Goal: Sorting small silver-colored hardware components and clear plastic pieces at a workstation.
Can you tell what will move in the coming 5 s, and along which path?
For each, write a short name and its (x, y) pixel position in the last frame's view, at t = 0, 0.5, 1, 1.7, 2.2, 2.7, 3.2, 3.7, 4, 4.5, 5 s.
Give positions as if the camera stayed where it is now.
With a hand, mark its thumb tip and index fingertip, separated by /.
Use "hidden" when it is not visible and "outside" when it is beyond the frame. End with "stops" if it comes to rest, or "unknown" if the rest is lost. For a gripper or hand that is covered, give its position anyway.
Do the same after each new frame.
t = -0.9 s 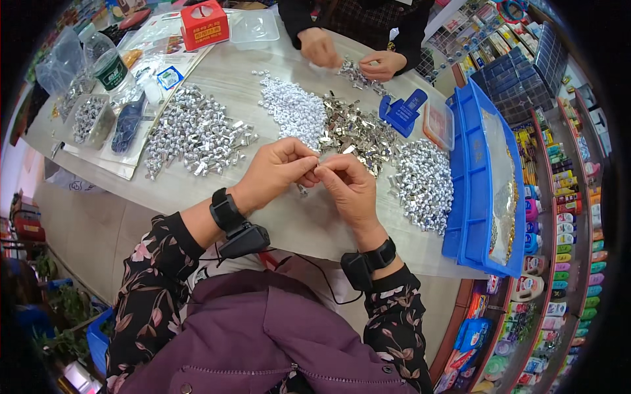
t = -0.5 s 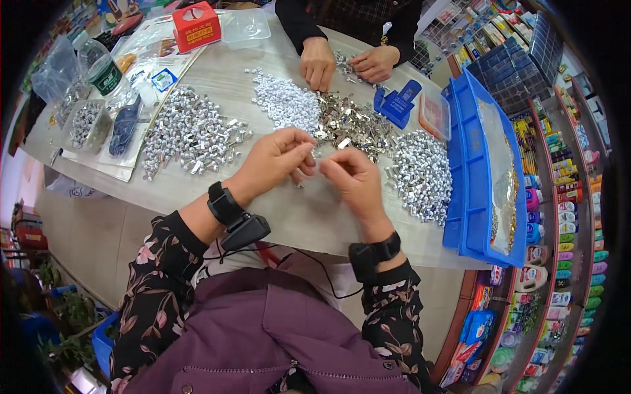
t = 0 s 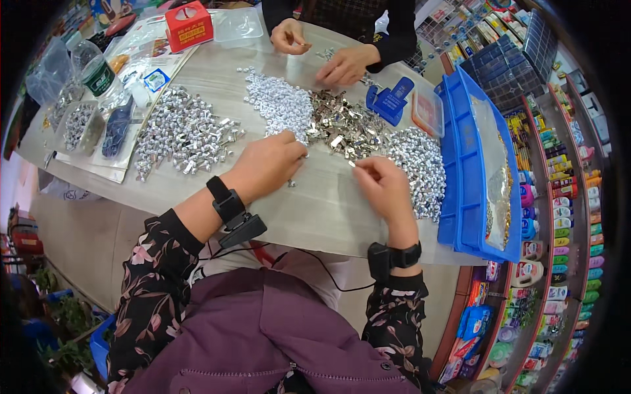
small silver metal clip: (352, 164) (346, 171) (314, 157) (320, 158) (312, 158) (312, 156) (311, 160) (314, 176) (316, 185) (309, 179) (309, 179)
left hand: (299, 163)/(299, 157) (303, 152)/(300, 147) (308, 145)/(315, 148) (311, 152)/(317, 153) (308, 147)/(314, 149) (308, 150)/(313, 150) (309, 154)/(311, 152) (316, 164)/(314, 159) (310, 157)/(313, 152) (307, 163)/(309, 159) (304, 143)/(308, 143)
right hand: (360, 172)/(363, 168) (352, 176)/(357, 172) (325, 167)/(323, 165) (330, 166)/(328, 164) (320, 171)/(322, 171) (321, 167)/(320, 162) (318, 164)/(316, 156) (318, 168)/(319, 165) (323, 188)/(321, 180) (337, 161)/(338, 150) (344, 170)/(345, 163)

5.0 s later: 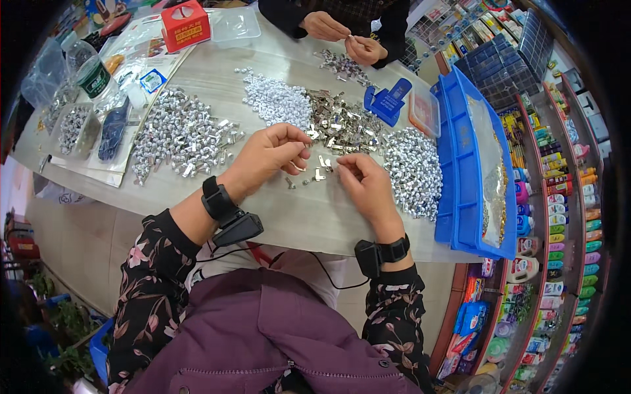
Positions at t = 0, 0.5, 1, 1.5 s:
small silver metal clip: (318, 175) (306, 177) (310, 166) (314, 160)
right hand: (342, 170)/(343, 164) (319, 183)/(319, 176) (319, 173)/(315, 167) (321, 170)/(321, 162)

